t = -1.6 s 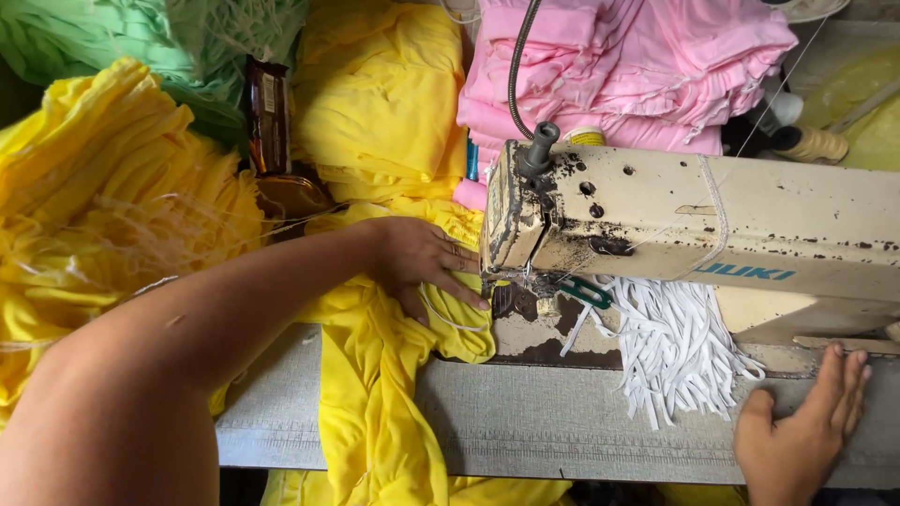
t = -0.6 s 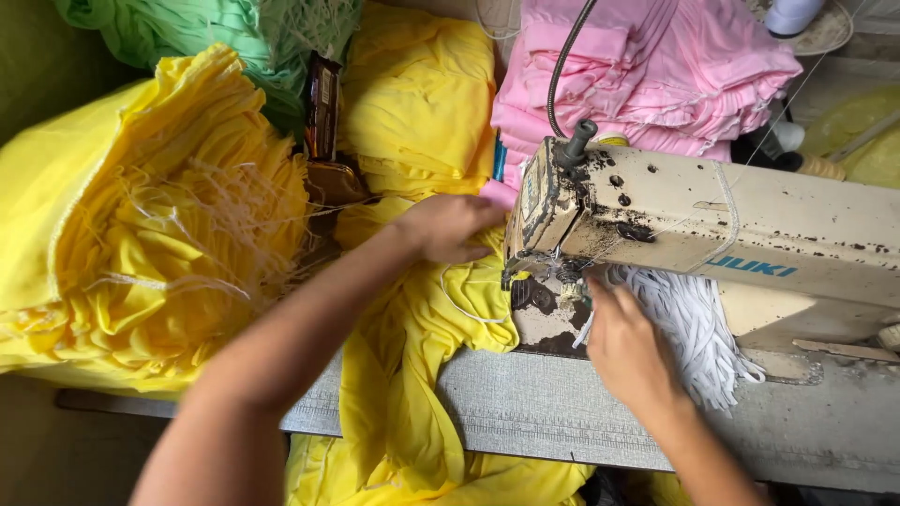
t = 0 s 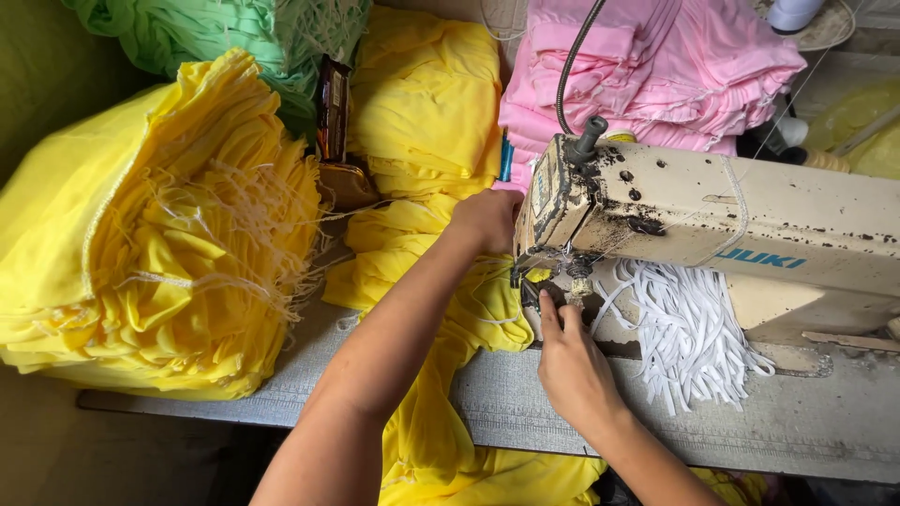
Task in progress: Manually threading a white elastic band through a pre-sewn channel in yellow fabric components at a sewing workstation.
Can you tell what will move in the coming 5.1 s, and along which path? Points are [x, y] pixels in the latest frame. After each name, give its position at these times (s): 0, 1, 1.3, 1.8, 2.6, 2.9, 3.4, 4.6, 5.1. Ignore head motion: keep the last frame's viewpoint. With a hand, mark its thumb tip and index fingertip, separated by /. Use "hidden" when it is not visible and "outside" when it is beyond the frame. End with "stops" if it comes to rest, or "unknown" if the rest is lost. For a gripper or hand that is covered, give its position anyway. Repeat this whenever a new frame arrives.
yellow fabric garment piece: [450, 330] [426, 341] [422, 398] [432, 391] [432, 366] [439, 389] [425, 393] [418, 384] [420, 339]
white elastic band: [495, 320] [495, 320] [512, 332] [505, 330] [523, 354] [524, 377] [511, 377] [492, 401] hidden
left hand: [503, 235]/[512, 223] [385, 333]/[396, 290] [489, 375]/[471, 352] [479, 327]/[516, 278] outside/[514, 470] outside/[512, 475] outside/[497, 475] [476, 436]/[513, 392] [486, 374]/[510, 320]
right hand: [551, 355]/[544, 293] [474, 454]/[473, 417] outside/[461, 467] [483, 491]/[487, 479] [566, 502]/[562, 496] [574, 497]/[564, 494] outside [523, 462]/[525, 468] [521, 395]/[512, 379]

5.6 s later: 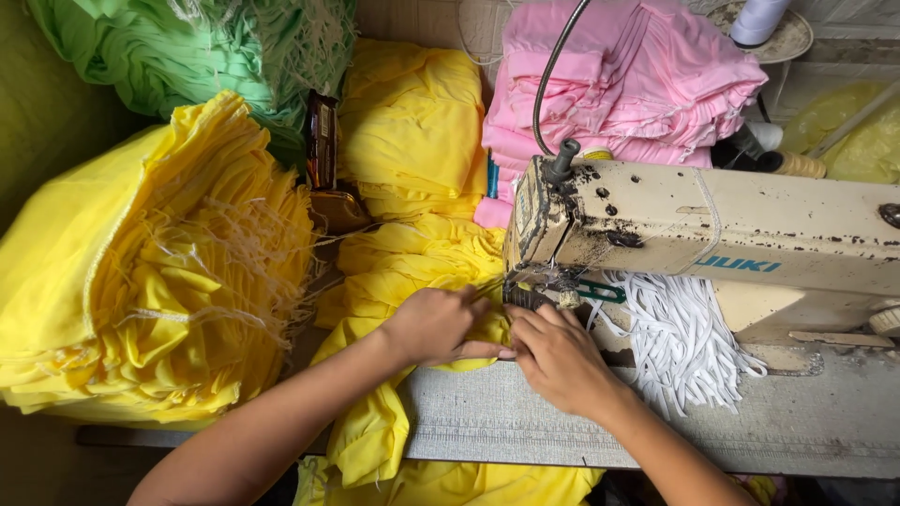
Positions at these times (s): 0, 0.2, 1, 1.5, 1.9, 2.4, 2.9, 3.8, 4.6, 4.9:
yellow fabric garment piece: [401, 344] [400, 343] [436, 404] [420, 409] [422, 389] [417, 383] [401, 360] [398, 339] [426, 386] [445, 385]
white elastic band: hidden hidden [519, 392] [512, 417] [504, 422] [495, 427] [494, 354] [495, 319] hidden hidden
left hand: [511, 357]/[481, 307] [521, 374]/[446, 343] outside/[513, 483] outside outside/[491, 471] [467, 487]/[504, 409] [485, 399]/[502, 338] [482, 380]/[453, 381] [514, 464]/[480, 446] outside/[511, 456]
right hand: [519, 344]/[512, 346] [513, 364]/[499, 363] [561, 483]/[564, 487] outside [532, 505]/[517, 499] [521, 475]/[523, 479] [519, 398]/[516, 397] [488, 431]/[492, 419] [499, 453]/[501, 442] outside

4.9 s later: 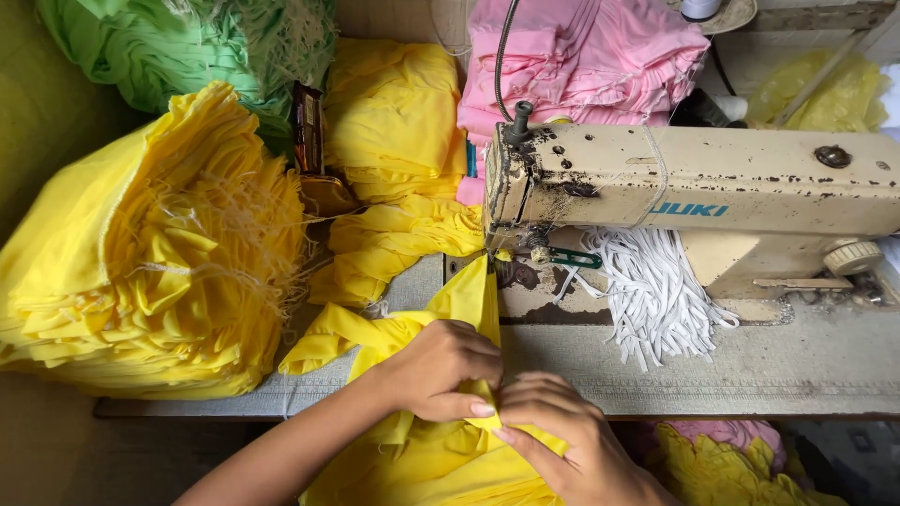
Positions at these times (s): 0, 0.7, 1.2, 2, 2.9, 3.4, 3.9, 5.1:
yellow fabric garment piece: [429, 344] [419, 344] [405, 310] [402, 293] [385, 289] stops
yellow fabric garment piece: hidden hidden hidden hidden hidden [441, 457] [427, 466] outside
left hand: [485, 412]/[484, 389] [449, 463]/[506, 394] [453, 394]/[493, 339] [464, 350]/[486, 294] [458, 390]/[438, 340] unknown
right hand: [501, 431]/[496, 426] [494, 475]/[501, 473] [497, 403]/[499, 399] [492, 342]/[486, 329] [461, 309]/[462, 269] unknown

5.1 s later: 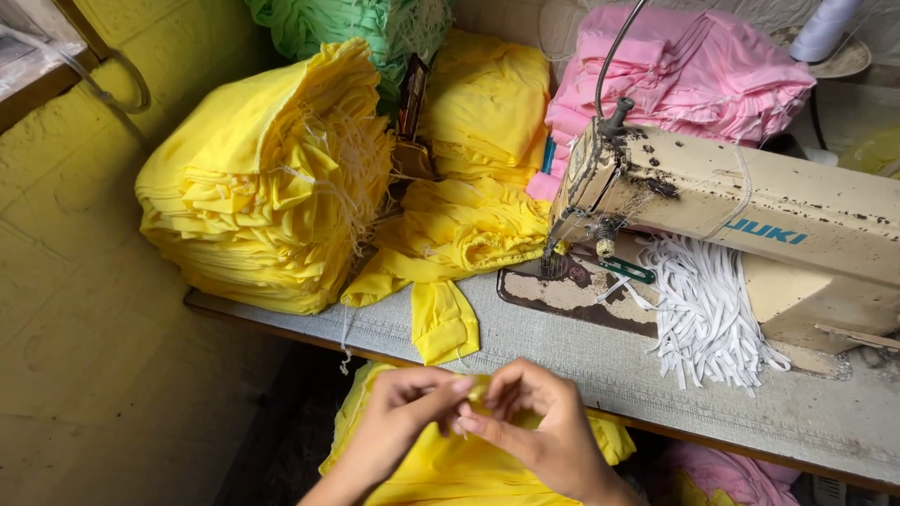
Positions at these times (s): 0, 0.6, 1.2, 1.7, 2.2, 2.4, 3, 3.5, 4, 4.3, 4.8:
yellow fabric garment piece: [450, 260] [450, 260] [450, 260] [450, 260] [450, 260] [450, 260] [450, 260] [450, 260] [432, 238] [444, 238] [444, 238]
yellow fabric garment piece: [471, 429] [574, 394] [566, 391] [602, 391] [636, 431] [596, 405] [533, 364] [535, 351] stops
white elastic band: hidden hidden hidden hidden hidden hidden hidden hidden hidden [649, 343] [634, 317]
left hand: [466, 386]/[478, 398] [517, 375]/[485, 391] [634, 327]/[620, 348] [632, 394]/[613, 359] [542, 360]/[544, 390] [518, 353]/[519, 380] [529, 278]/[525, 275] [526, 266]/[536, 259] [526, 205]/[511, 220] [585, 342]/[582, 344] [520, 317]/[527, 335]
right hand: [465, 422]/[483, 409] [729, 344]/[703, 338] [565, 387]/[530, 375] [652, 338]/[644, 319] [738, 458]/[715, 416] [682, 441]/[671, 421] [578, 284]/[561, 277] [584, 275]/[560, 267] [629, 303]/[622, 301] [643, 382]/[640, 361] [742, 334]/[742, 331]

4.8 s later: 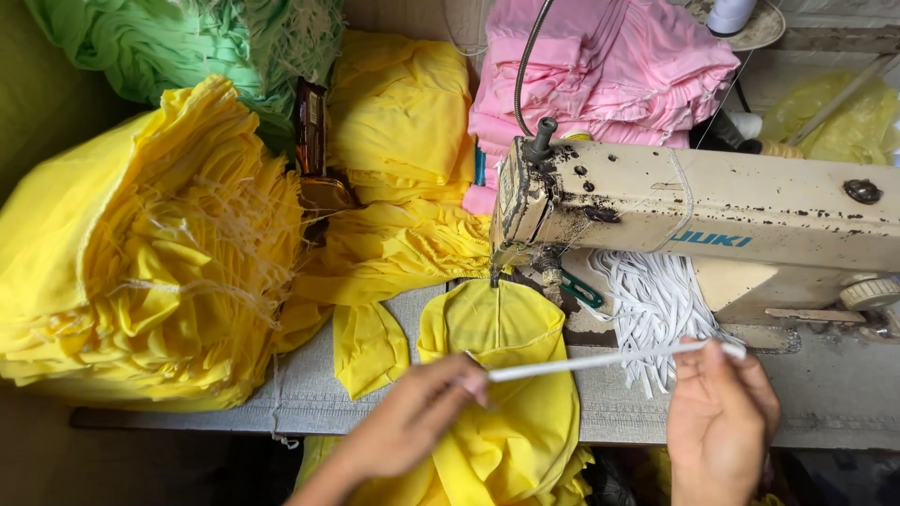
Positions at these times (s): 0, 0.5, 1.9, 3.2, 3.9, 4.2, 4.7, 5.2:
yellow fabric garment piece: [502, 387] [502, 387] [502, 387] [506, 396] [505, 407] [504, 400] [505, 401] [503, 378]
white elastic band: [598, 360] [505, 343] [530, 402] [508, 362] [508, 371] [507, 369] [499, 361] [485, 321]
left hand: [474, 385]/[486, 402] [358, 313]/[364, 308] [518, 388]/[515, 405] [492, 307]/[491, 305] [488, 321]/[484, 311] [490, 320]/[497, 308] [481, 320]/[491, 316] [471, 288]/[477, 289]
right hand: [709, 356]/[710, 354] [691, 351]/[679, 362] [535, 397]/[543, 397] [511, 309]/[505, 307] [510, 324]/[511, 319] [512, 323]/[508, 319] [512, 318]/[502, 319] [532, 307]/[508, 294]

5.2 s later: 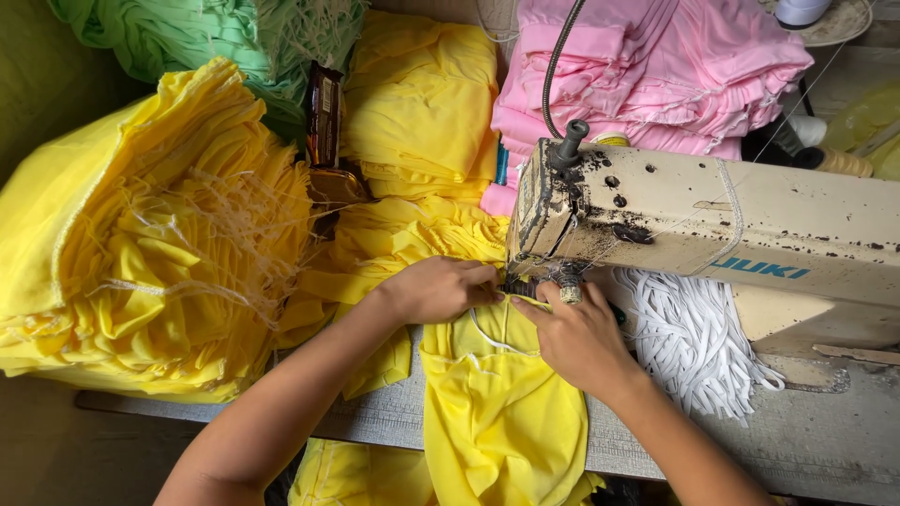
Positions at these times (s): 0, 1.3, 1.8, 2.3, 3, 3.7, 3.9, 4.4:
white elastic band: [492, 337] [502, 346] [502, 346] [502, 346] [545, 330] [546, 335] [547, 336] [545, 328]
left hand: [480, 298]/[488, 299] [310, 268]/[327, 234] unknown
right hand: [545, 325]/[520, 307] [535, 320]/[526, 274] [588, 315]/[583, 289] [851, 370]/[874, 344] [817, 401]/[842, 354] [814, 411]/[810, 364] [818, 417]/[856, 356] [803, 417]/[856, 358]

